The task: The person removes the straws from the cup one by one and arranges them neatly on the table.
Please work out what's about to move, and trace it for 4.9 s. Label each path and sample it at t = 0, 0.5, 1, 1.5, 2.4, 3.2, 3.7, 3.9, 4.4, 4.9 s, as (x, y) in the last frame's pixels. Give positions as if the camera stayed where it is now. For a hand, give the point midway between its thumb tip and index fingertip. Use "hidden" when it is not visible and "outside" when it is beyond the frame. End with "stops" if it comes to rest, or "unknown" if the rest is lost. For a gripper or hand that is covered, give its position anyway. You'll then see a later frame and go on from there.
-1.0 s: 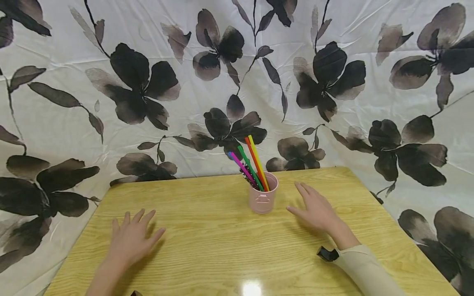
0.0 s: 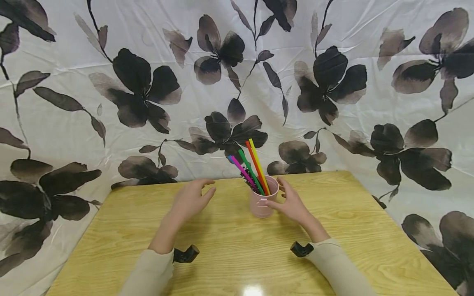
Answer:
blue straw: (245, 178) (245, 178) (246, 177) (246, 173) (219, 140) (200, 151) (213, 178) (217, 185) (222, 197) (227, 204)
left hand: (210, 185) (223, 169) (231, 167) (230, 162) (202, 121) (187, 122) (204, 150) (210, 157) (216, 170) (219, 180)

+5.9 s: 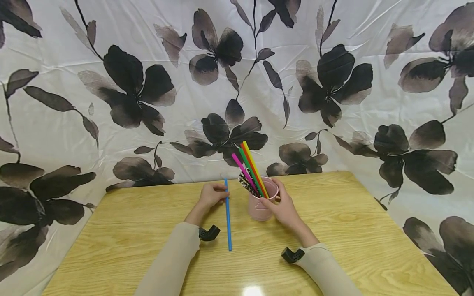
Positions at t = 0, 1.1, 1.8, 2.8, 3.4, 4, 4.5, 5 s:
left hand: (222, 190) (223, 192) (223, 193) (223, 173) (234, 166) (236, 163) (237, 164) (233, 159)

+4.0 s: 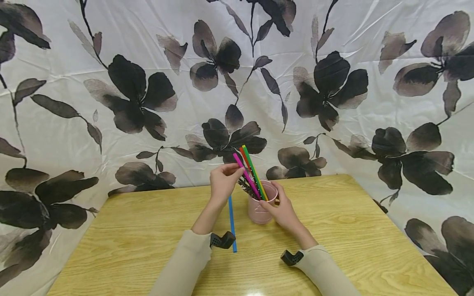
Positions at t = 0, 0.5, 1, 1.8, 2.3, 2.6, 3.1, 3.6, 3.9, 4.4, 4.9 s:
magenta straw: (249, 179) (249, 179) (246, 175) (229, 160) (210, 163) (207, 178) (210, 198) (216, 209) (217, 216) (220, 220) (220, 221)
left hand: (235, 167) (237, 167) (233, 162) (211, 146) (187, 144) (188, 153) (199, 171) (207, 183) (210, 188) (213, 194) (215, 196)

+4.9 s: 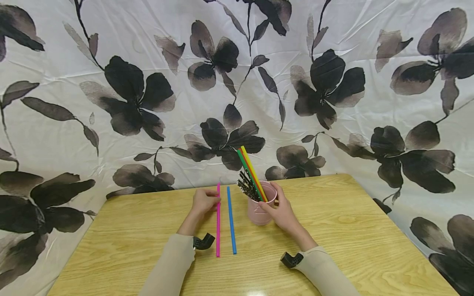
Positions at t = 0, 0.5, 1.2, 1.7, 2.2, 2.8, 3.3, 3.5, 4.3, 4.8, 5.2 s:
green straw: (250, 176) (250, 176) (250, 176) (250, 176) (250, 176) (250, 176) (250, 176) (251, 177) (252, 174) (240, 166) (219, 151)
left hand: (213, 195) (214, 197) (214, 198) (213, 198) (210, 190) (227, 164) (235, 163) (236, 161) (238, 160) (224, 149) (193, 132)

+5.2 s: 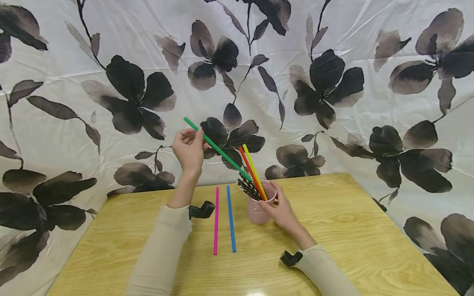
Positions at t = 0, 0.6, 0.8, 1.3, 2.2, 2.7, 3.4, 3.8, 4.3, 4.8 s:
green straw: (219, 150) (191, 155) (189, 168) (190, 195) (198, 216) (200, 216) (201, 220) stops
left hand: (194, 131) (171, 135) (172, 142) (182, 167) (195, 189) (197, 190) (200, 196) stops

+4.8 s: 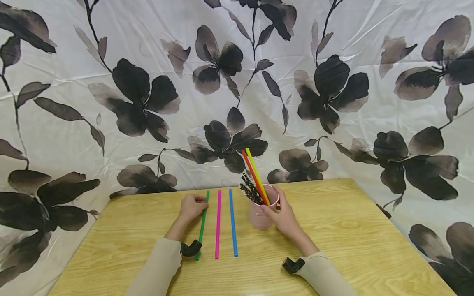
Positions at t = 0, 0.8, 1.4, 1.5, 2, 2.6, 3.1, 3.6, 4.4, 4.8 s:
left hand: (201, 200) (201, 201) (201, 203) (201, 203) (201, 203) (201, 203) (198, 197) (217, 171) (241, 161) (243, 163)

